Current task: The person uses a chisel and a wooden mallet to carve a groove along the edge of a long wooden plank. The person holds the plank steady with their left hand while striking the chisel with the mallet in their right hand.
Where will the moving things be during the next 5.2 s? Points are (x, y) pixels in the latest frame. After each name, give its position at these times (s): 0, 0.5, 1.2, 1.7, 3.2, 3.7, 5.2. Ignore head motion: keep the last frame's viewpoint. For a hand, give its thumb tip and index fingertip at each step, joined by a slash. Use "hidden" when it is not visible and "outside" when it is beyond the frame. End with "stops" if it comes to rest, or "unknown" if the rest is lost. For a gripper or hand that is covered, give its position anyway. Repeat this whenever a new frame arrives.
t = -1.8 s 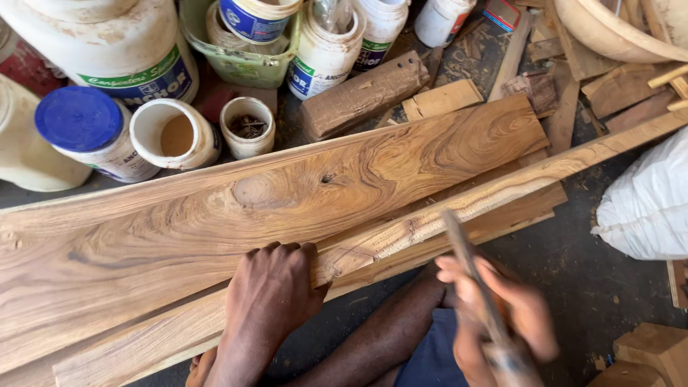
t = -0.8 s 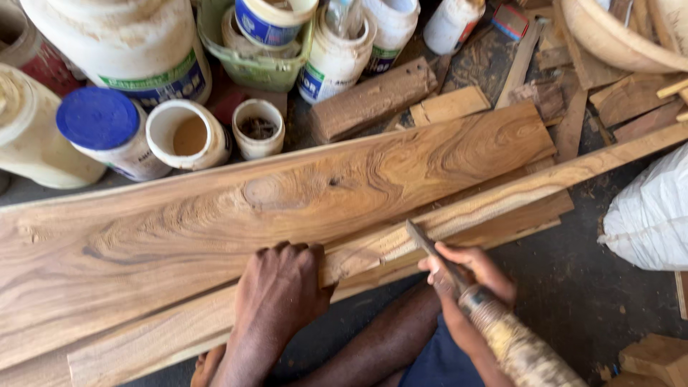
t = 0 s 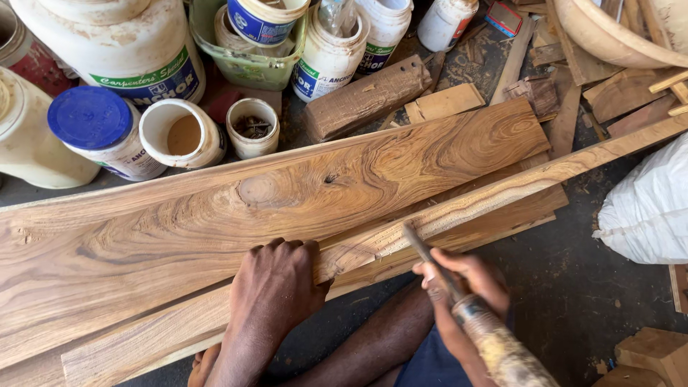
chisel with wooden handle: (477, 316) (501, 349) (483, 317) (502, 330) (449, 360) (484, 354) (433, 331)
long narrow wooden plank: (397, 234) (395, 232) (396, 234) (399, 233) (382, 243) stops
left hand: (321, 281)/(301, 265) (323, 279)/(299, 261) (319, 281)/(302, 264) (323, 276)/(304, 259) (291, 307)/(288, 272) (291, 306)/(288, 275) (287, 304)/(286, 278)
right hand: (428, 267)/(435, 249) (480, 275)/(454, 272) (440, 269)/(446, 251) (464, 269)/(471, 248) (415, 305)/(417, 289) (441, 280)/(429, 274) (388, 291)/(395, 272)

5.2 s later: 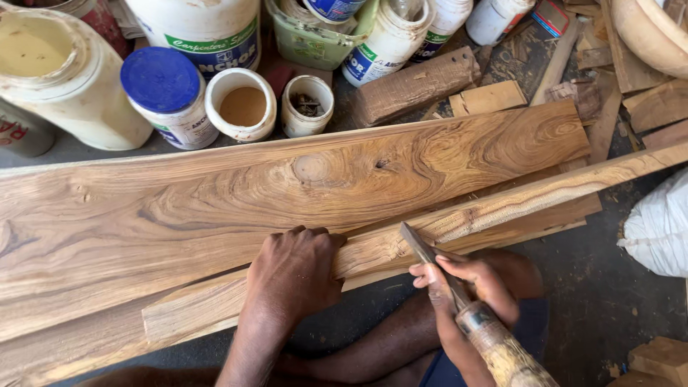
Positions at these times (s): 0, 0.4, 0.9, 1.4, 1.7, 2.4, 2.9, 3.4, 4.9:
chisel with wooden handle: (477, 320) (480, 321) (510, 352) (486, 345) (518, 354) (491, 327) (496, 344) (507, 339) (530, 357)
left hand: (332, 282)/(330, 258) (330, 278)/(329, 256) (331, 280)/(326, 253) (330, 277)/(329, 253) (334, 276)/(338, 239) (326, 277)/(330, 254) (330, 284)/(336, 249) (328, 277)/(332, 252) (331, 278)/(335, 244)
right hand: (434, 278)/(438, 261) (440, 279)/(446, 264) (492, 290)/(454, 283) (463, 286)/(435, 287) (502, 288)/(467, 283) (448, 285)/(454, 267) (461, 264)/(442, 271) (473, 296)/(470, 267) (497, 308)/(507, 291)

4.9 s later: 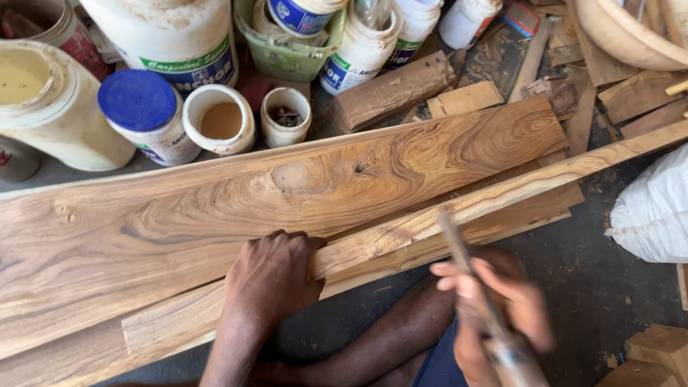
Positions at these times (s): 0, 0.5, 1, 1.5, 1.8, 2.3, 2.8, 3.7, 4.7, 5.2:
chisel with wooden handle: (502, 340) (481, 329) (469, 304) (470, 318) (473, 320) (477, 316) (503, 324) (499, 332) (482, 306) (507, 340)
left hand: (315, 278)/(318, 245) (314, 279)/(316, 252) (313, 280)/(314, 251) (314, 279)/(318, 244) (313, 280)/(311, 250) (316, 279)/(309, 249) (317, 277)/(320, 240) (315, 278)/(316, 245) (316, 281)/(323, 223) (328, 271)/(339, 196)
right hand: (470, 295)/(479, 278) (438, 273)/(447, 251) (423, 256)/(431, 236) (428, 272)/(434, 255) (426, 276)/(435, 258) (429, 265)/(437, 247) (472, 292)/(485, 262) (455, 275)/(463, 248) (442, 259)/(450, 243) (477, 291)/(486, 267)

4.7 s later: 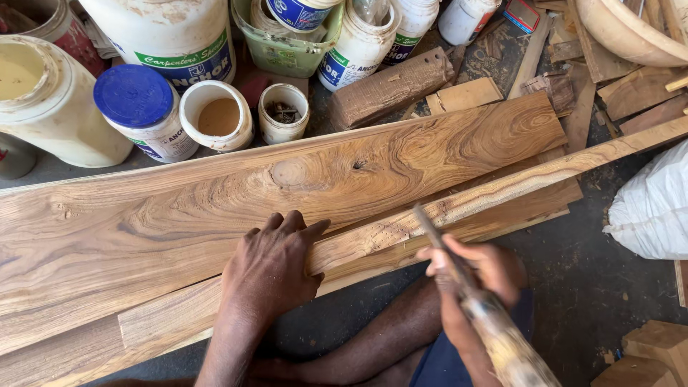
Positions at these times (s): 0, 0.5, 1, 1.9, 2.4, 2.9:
chisel with wooden handle: (479, 305) (504, 338) (460, 339) (456, 326) (476, 323) (476, 324)
long narrow wooden plank: (407, 224) (412, 238) stops
left hand: (314, 280)/(321, 222) (326, 270)/(337, 195) (417, 322)/(436, 273) (120, 210)/(120, 193) (102, 230)/(162, 251) (159, 224)/(188, 246)
right hand: (439, 258)/(448, 242) (475, 290)/(484, 266) (457, 320)/(462, 307) (459, 324)/(479, 320) (463, 305)/(481, 298) (447, 302)/(443, 293)

